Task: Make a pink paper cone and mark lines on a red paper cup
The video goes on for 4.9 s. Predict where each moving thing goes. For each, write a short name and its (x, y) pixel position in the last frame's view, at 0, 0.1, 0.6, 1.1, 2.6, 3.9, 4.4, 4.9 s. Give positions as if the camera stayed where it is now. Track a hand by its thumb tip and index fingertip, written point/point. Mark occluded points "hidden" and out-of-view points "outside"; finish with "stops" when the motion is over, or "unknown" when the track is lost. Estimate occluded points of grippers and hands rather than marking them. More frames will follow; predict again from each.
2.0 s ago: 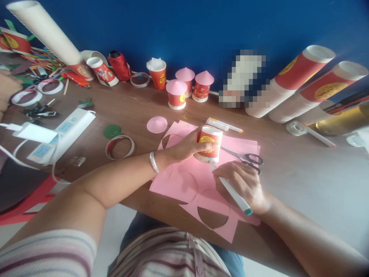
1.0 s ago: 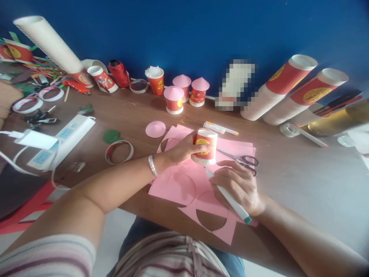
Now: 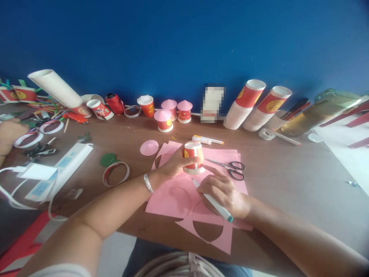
white marker with green end: (214, 202) (215, 202) (218, 198) (221, 193) stops
right hand: (203, 191)/(198, 193) (204, 192)/(199, 194) (207, 187)/(201, 188) (210, 179)/(202, 181) (209, 180)/(202, 182) (209, 181)/(203, 182) (209, 181)/(199, 179) (209, 181)/(200, 180)

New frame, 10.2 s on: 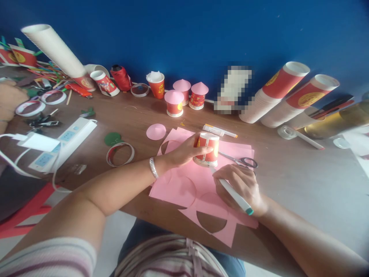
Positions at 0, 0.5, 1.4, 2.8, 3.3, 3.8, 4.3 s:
white marker with green end: (234, 194) (233, 193) (232, 196) (233, 199) (229, 196) (231, 198) (225, 198)
left hand: (216, 149)/(213, 146) (216, 149)/(213, 147) (216, 149)/(213, 145) (216, 150)/(215, 143) (214, 148)/(210, 145) (213, 145)/(211, 137) (207, 144)/(214, 136)
right hand: (220, 176)/(216, 181) (220, 176)/(215, 180) (219, 178)/(213, 182) (219, 179)/(209, 181) (218, 181)/(212, 183) (218, 183)/(211, 185) (215, 185)/(207, 189)

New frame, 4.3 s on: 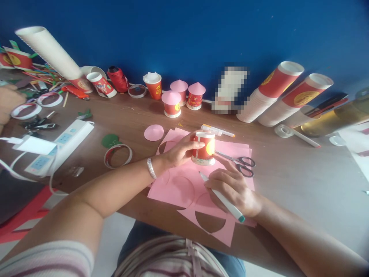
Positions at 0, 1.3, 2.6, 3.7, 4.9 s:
white marker with green end: (223, 198) (229, 196) (228, 193) (226, 193) (228, 190)
left hand: (204, 144)/(211, 136) (212, 149)/(210, 140) (212, 150)/(210, 140) stops
right hand: (212, 185)/(205, 189) (215, 179)/(206, 178) (216, 177)/(206, 174) (214, 177)/(204, 175) (217, 173)/(208, 171)

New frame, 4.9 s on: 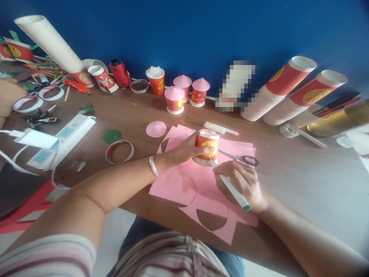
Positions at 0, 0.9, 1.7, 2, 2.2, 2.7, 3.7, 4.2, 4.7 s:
white marker with green end: (232, 189) (232, 192) (230, 193) (231, 193) (231, 192) (235, 183) (222, 200) (222, 200) (234, 199)
right hand: (220, 171)/(211, 169) (220, 175)/(214, 178) (218, 176)/(210, 178) (217, 178)/(212, 180) (218, 178)/(213, 181) (219, 173)/(215, 177) (212, 186)/(205, 189) (213, 187)/(205, 190) (221, 181)/(212, 182)

